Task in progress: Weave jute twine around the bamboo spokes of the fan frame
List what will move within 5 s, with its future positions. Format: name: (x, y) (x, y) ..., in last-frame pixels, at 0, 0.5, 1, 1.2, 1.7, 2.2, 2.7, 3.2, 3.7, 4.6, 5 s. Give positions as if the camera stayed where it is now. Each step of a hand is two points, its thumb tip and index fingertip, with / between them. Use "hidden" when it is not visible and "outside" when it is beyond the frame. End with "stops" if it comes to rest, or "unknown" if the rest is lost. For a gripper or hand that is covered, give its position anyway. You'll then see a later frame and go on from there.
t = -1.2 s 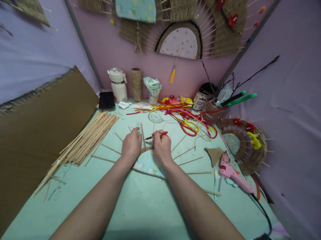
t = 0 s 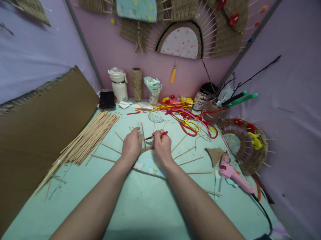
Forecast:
red pen: (157, 136) (157, 136) (157, 136) (152, 149) (156, 147) (156, 148) (156, 148) (167, 134) (151, 135) (155, 137) (155, 137)
clear plastic ruler: (140, 133) (141, 133) (137, 136) (134, 138) (137, 134) stops
left hand: (140, 134)/(139, 128) (140, 134)/(139, 128) (133, 128)/(133, 122) (130, 126)/(130, 121) (133, 129)/(133, 123) (136, 130)/(136, 125) stops
right hand: (157, 131)/(153, 137) (157, 131)/(153, 137) (147, 140)/(146, 138) (142, 178)/(142, 148) (141, 170)/(148, 147) (142, 169)/(147, 148) (142, 170)/(147, 149) (156, 137)/(153, 131) (150, 131)/(143, 133) (156, 131)/(150, 136) (156, 132)/(150, 137)

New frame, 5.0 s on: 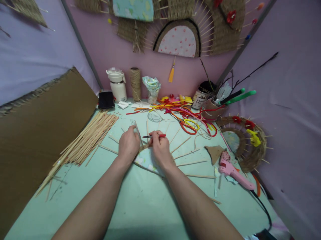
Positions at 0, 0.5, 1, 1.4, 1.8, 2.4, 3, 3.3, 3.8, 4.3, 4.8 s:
red pen: (154, 136) (155, 136) (154, 137) (153, 137) (152, 137) (153, 137) (152, 137) (152, 137) (153, 137) (151, 141) (148, 145)
left hand: (135, 132)/(135, 127) (134, 133)/(134, 128) (134, 133)/(135, 128) (134, 134)/(134, 129) (134, 134)/(134, 129) (134, 134)/(134, 129) (134, 134)/(134, 129) (134, 134)/(134, 129) (134, 134)/(134, 129) (131, 131)/(132, 126) (125, 129)/(127, 123)
right hand: (155, 131)/(149, 136) (155, 131)/(149, 136) (154, 131)/(149, 137) (153, 132)/(147, 137) (152, 133)/(147, 139) (153, 132)/(148, 142) (153, 132)/(148, 142) (152, 132)/(148, 142) (153, 132)/(148, 140) (147, 142)/(145, 138) (144, 174)/(143, 141)

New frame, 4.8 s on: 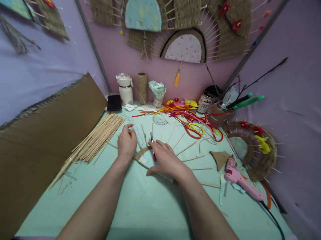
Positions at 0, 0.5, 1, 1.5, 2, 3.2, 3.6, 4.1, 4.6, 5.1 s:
red pen: (153, 147) (153, 145) (153, 145) (154, 145) (150, 131) (151, 135) stops
left hand: (132, 130)/(133, 125) (133, 133)/(133, 127) (134, 137)/(134, 131) (134, 136)/(134, 131) (134, 136)/(135, 131) (135, 137)/(135, 131) (135, 136)/(135, 131) (135, 136)/(135, 131) (135, 136)/(135, 131) (130, 133)/(131, 127)
right hand: (148, 175)/(148, 143) (146, 171)/(149, 141) (147, 171)/(148, 142) (147, 172)/(148, 142) (149, 131)/(146, 130) (150, 132)/(148, 140) (150, 132)/(149, 140) (150, 132)/(149, 139) (150, 132)/(149, 140) (151, 131)/(147, 136)

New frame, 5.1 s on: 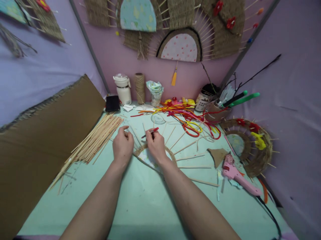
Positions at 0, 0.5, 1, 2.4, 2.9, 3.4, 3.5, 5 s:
red pen: (150, 133) (150, 131) (152, 127) (146, 134) (144, 135) stops
left hand: (128, 133)/(128, 127) (123, 137)/(122, 130) (126, 137)/(126, 132) (129, 138)/(129, 136) stops
right hand: (148, 131)/(145, 135) (148, 129)/(146, 133) (150, 124)/(148, 130) (143, 132)/(141, 136) (141, 133)/(139, 139) stops

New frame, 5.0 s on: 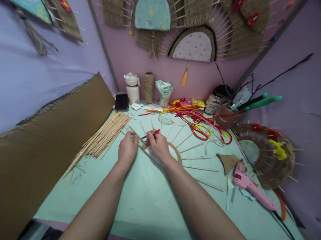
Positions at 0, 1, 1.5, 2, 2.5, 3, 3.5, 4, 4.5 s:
red pen: (150, 135) (152, 134) (152, 134) (163, 130) (160, 130) (150, 136) stops
clear plastic ruler: (133, 136) (134, 138) (130, 142) (131, 144) (130, 144) stops
left hand: (137, 137)/(136, 135) (134, 135)/(134, 133) (136, 140)/(134, 142) (136, 142)/(134, 144) (136, 143)/(134, 144) stops
right hand: (149, 132)/(147, 140) (150, 132)/(147, 136) (150, 132)/(147, 135) (163, 127)/(158, 128) (160, 128)/(155, 130) (147, 134)/(144, 138) (146, 135)/(143, 141) stops

